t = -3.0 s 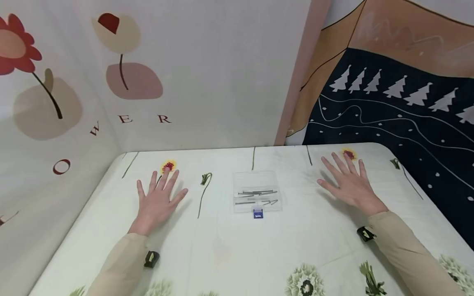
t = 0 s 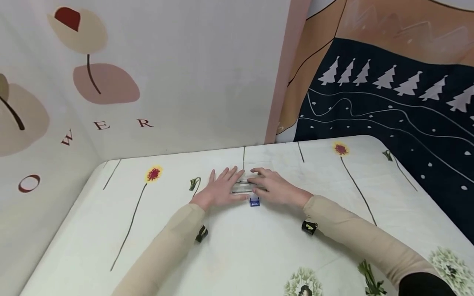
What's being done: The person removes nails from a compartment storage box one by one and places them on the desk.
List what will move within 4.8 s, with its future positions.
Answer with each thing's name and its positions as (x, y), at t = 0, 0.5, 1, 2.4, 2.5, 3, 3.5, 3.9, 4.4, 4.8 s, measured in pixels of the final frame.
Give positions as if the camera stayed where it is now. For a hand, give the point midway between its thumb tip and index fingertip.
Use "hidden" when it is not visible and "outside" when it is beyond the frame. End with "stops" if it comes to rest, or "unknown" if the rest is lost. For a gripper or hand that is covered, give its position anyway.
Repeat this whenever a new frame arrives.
long metal nail: hidden hidden hidden (257, 179) (259, 177) (262, 170) (269, 165) (274, 165) (281, 159) (288, 158)
right hand: (243, 185) (243, 187) (242, 188) (244, 180) (246, 177) (250, 170) (257, 165) (262, 165) (270, 159) (277, 158)

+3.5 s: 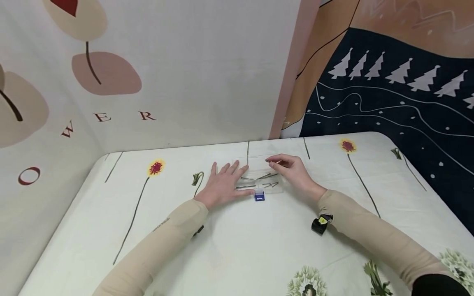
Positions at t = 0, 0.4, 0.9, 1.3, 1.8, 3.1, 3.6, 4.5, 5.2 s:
long metal nail: (275, 162) (280, 162) (287, 156) (294, 155) (300, 156) (304, 166) stops
right hand: (262, 162) (267, 161) (276, 156) (283, 155) (289, 156) (294, 163) (291, 163) (270, 168) (260, 170)

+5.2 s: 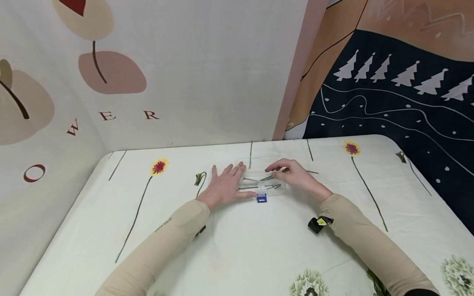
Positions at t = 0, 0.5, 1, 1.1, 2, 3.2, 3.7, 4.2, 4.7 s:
long metal nail: hidden hidden hidden hidden (254, 181) (267, 174) (274, 173) (283, 175) (292, 177)
right hand: (263, 171) (254, 177) (250, 179) (250, 179) (251, 182) (263, 174) (270, 174) (280, 175) (288, 177)

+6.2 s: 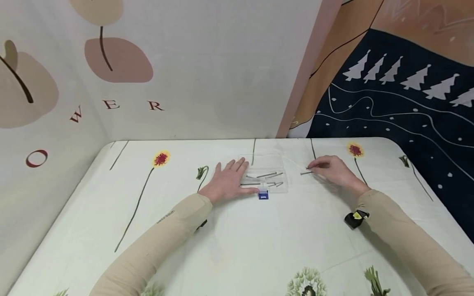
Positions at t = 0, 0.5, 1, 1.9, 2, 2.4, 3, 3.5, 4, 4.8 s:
long metal nail: hidden hidden (266, 175) (266, 175) (266, 175) (267, 178) (267, 176) (268, 174) (271, 172) (279, 173)
right hand: (304, 168) (287, 169) (266, 175) (260, 179) (260, 179) (261, 181) (262, 179) (263, 176) (264, 171) (271, 170)

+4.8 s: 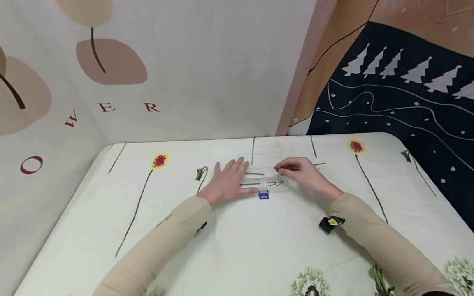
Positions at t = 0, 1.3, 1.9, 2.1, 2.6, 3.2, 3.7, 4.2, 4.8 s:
long metal nail: (278, 172) (311, 168) (324, 168) (322, 174) stops
right hand: (271, 169) (307, 165) (320, 164) (323, 164) (315, 167) (294, 172) (286, 173) (276, 172) (258, 173)

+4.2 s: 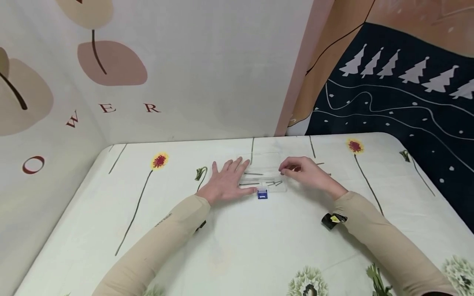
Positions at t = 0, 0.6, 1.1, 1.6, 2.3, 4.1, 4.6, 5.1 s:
long metal nail: (253, 173) (253, 173) (253, 173) (253, 177) (254, 178) (261, 165) (273, 160) (291, 160)
right hand: (275, 171) (257, 173) (251, 175) (251, 179) (252, 179) (256, 165) (267, 161) (285, 161)

